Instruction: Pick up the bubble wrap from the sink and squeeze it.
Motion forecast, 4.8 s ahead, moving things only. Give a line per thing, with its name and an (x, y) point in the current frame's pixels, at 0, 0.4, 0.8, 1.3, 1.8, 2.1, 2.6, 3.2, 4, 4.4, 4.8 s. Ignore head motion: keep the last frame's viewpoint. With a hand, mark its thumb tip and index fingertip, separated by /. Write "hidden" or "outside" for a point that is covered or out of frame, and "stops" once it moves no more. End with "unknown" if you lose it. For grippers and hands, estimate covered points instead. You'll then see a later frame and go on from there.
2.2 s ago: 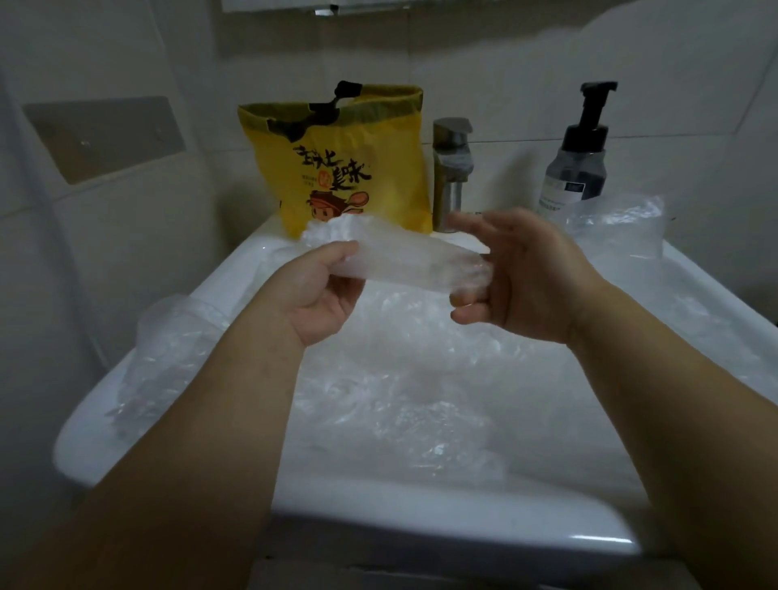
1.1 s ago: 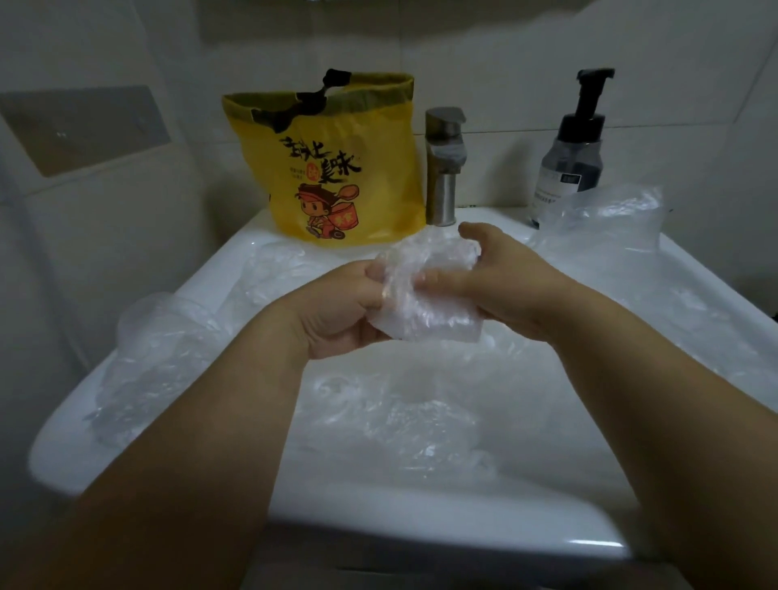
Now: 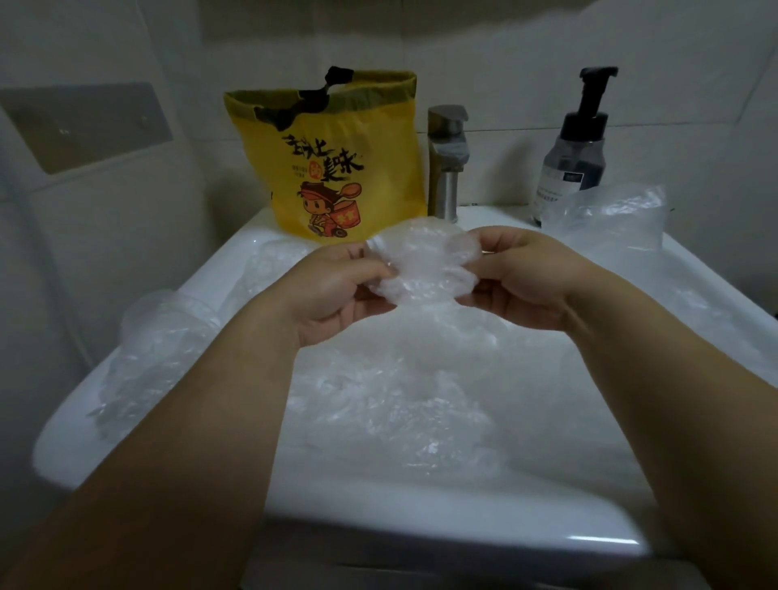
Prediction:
clear bubble wrap piece: (423, 262) (426, 260) (425, 280) (417, 264) (417, 248) (415, 249) (421, 252) (417, 258) (370, 241) (384, 250) (402, 285)
left hand: (396, 270)/(410, 258) (393, 262)/(418, 240) (405, 241)/(410, 271) (418, 278)/(415, 249) (400, 245)/(401, 253) (391, 243)/(390, 235) (392, 261)/(397, 244) (395, 253)/(393, 237) (414, 220)/(448, 248) (367, 200)/(371, 226) (402, 234)/(377, 189)
right hand: (443, 267)/(434, 249) (449, 252)/(446, 252) (433, 242)/(437, 271) (435, 279)/(432, 226) (444, 243)/(447, 256) (447, 247)/(444, 266) (457, 252)/(435, 244) (445, 262)/(440, 244) (407, 269)/(411, 298) (418, 273)/(418, 290) (436, 278)/(444, 299)

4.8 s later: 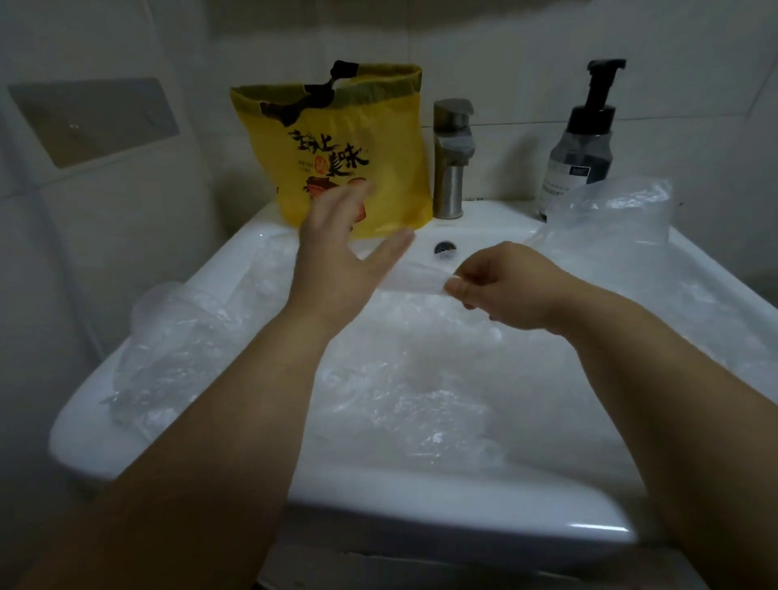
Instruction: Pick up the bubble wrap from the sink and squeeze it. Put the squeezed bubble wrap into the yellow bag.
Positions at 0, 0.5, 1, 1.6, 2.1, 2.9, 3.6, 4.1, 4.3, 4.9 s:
clear bubble wrap piece: (407, 279) (420, 283) (414, 239) (322, 15) hidden hidden hidden hidden hidden hidden
clear bubble wrap piece: hidden hidden hidden hidden hidden (353, 233) (440, 211) (416, 211) (426, 220) (431, 219)
left hand: (408, 227)/(383, 182) (420, 278)/(409, 301) (380, 221)/(382, 234) (280, 5)/(263, 25) (245, 47)/(260, 38) (355, 180)/(368, 176) (422, 222)/(431, 217) (387, 183)/(445, 183) (379, 196)/(427, 201) (391, 203)/(398, 192)
right hand: (442, 271)/(449, 293) (438, 279)/(451, 299) (445, 237)/(462, 267) outside/(369, 14) (378, 46)/(390, 0) (363, 234)/(386, 204) (464, 190)/(485, 187) (432, 189)/(487, 187) (450, 202)/(451, 221) (479, 205)/(476, 213)

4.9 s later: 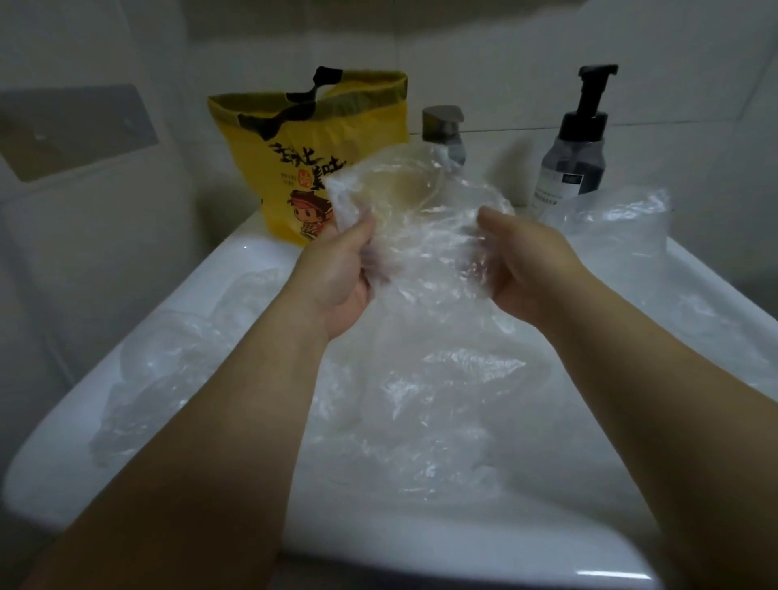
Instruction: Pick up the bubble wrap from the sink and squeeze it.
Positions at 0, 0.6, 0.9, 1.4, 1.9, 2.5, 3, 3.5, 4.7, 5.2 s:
clear bubble wrap piece: (421, 231) (427, 245) (415, 270) (414, 262) (432, 258) (445, 213) (404, 200) (396, 249) (387, 242) (364, 240)
left hand: (379, 215)/(386, 203) (334, 202)/(320, 178) (361, 257)/(350, 213) (353, 236)/(362, 226) (382, 267)/(375, 264) (395, 238)/(409, 231) (349, 221)/(386, 218) (338, 225)/(349, 226) (344, 212)/(353, 205) (285, 180)/(336, 167)
right hand: (470, 217)/(467, 225) (515, 208)/(531, 180) (468, 267)/(482, 214) (486, 223)/(481, 219) (492, 200)/(492, 217) (411, 254)/(408, 271) (407, 270)/(430, 261) (400, 278)/(400, 230) (472, 219)/(464, 208) (438, 284)/(439, 293)

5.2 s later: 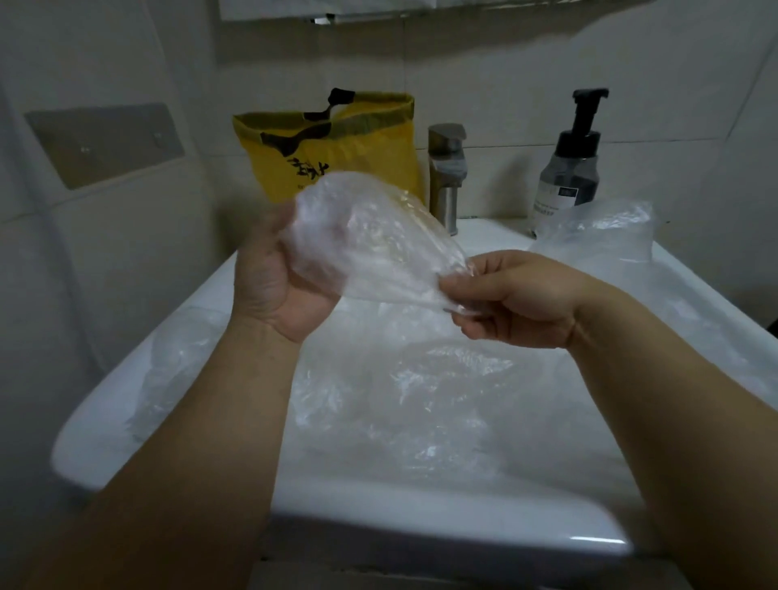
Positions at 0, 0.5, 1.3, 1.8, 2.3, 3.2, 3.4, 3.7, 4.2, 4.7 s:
clear bubble wrap piece: (374, 243) (406, 261) (381, 263) (421, 267) (431, 276) (431, 278) (415, 267) (427, 276) (430, 281) (424, 283)
left hand: (308, 190)/(350, 179) (421, 249)/(433, 256) (361, 265)/(367, 259) (410, 297)/(439, 261) (407, 293)/(442, 266) (433, 249)/(431, 259) (408, 257)/(410, 257) (398, 275)/(405, 258) (382, 267)/(410, 268) (404, 247)/(408, 273)
right hand: (440, 283)/(441, 292) (416, 290)/(407, 293) (440, 287)/(426, 200) (405, 261)/(414, 254) (421, 256)/(449, 223) (437, 256)/(427, 249) (422, 259)/(407, 264) (452, 283)/(444, 264) (444, 253)/(423, 244) (438, 273)/(435, 270)

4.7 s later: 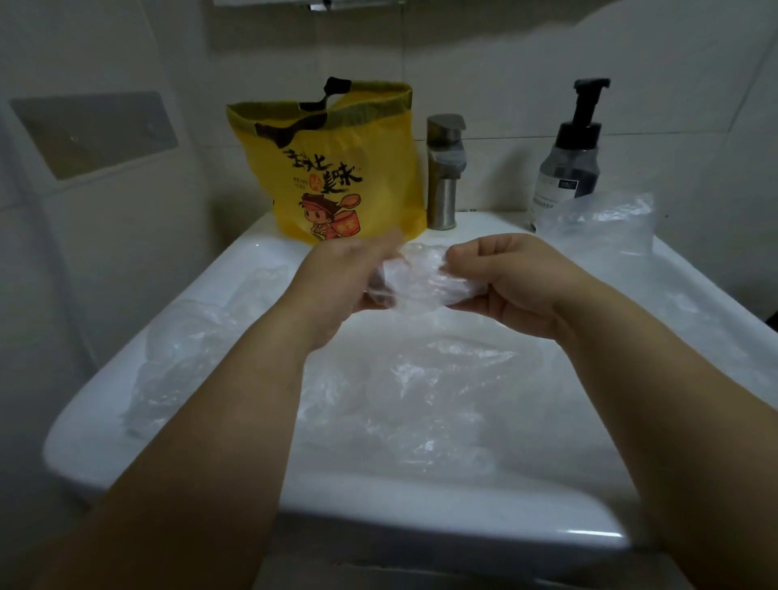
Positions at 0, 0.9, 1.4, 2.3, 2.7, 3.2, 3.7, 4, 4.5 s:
clear bubble wrap piece: (423, 276) (420, 260) (413, 241) (376, 233) (396, 250) (412, 256) (418, 258) (422, 245) (416, 229)
left hand: (402, 239)/(407, 266) (391, 259)/(401, 262) (378, 222)/(375, 215) (413, 220)/(449, 233) (381, 212)/(407, 226) (380, 252)/(389, 221) (406, 279)/(411, 249) (394, 238)/(405, 246) (385, 220)/(368, 216)
right hand: (437, 266)/(434, 262) (434, 257)/(433, 256) (439, 249)/(428, 268) (404, 261)/(399, 289) (421, 256)/(408, 268) (456, 252)/(438, 245) (443, 263)/(437, 233) (447, 228)/(440, 249) (441, 231)/(451, 214)

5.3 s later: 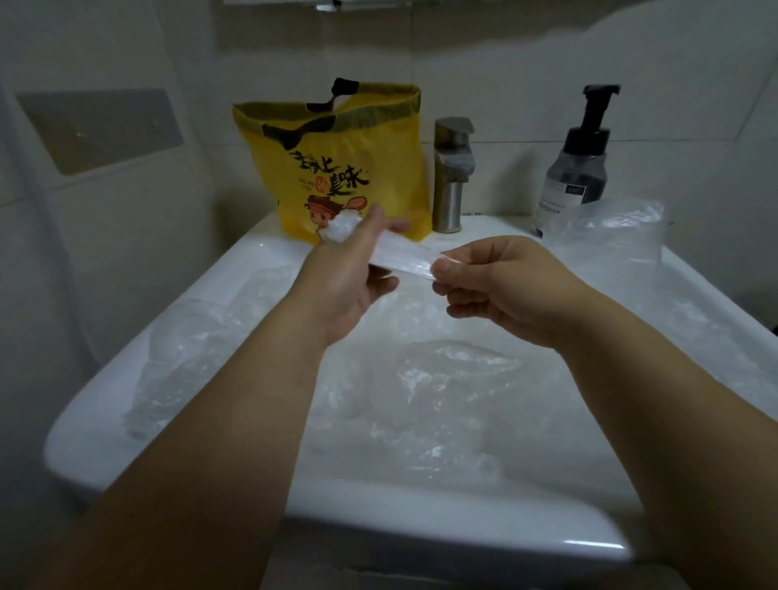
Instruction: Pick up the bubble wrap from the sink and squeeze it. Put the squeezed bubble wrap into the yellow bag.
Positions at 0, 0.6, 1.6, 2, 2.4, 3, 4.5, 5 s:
clear bubble wrap piece: (393, 249) (435, 273) (431, 260) (409, 242) (373, 247) (374, 252) hidden hidden
left hand: (383, 204)/(415, 225) (402, 281)/(406, 269) (400, 248)/(401, 253) (396, 231)/(391, 217) (437, 230)/(465, 260) (362, 191)/(357, 230) (338, 194)/(345, 189) (343, 163)/(335, 131)
right hand: (431, 265)/(425, 271) (467, 265)/(464, 261) (463, 249)/(458, 249) (449, 265)/(442, 262) (421, 271)/(410, 274) (421, 278)/(415, 285) (427, 184)/(429, 183) (375, 217)/(389, 190)

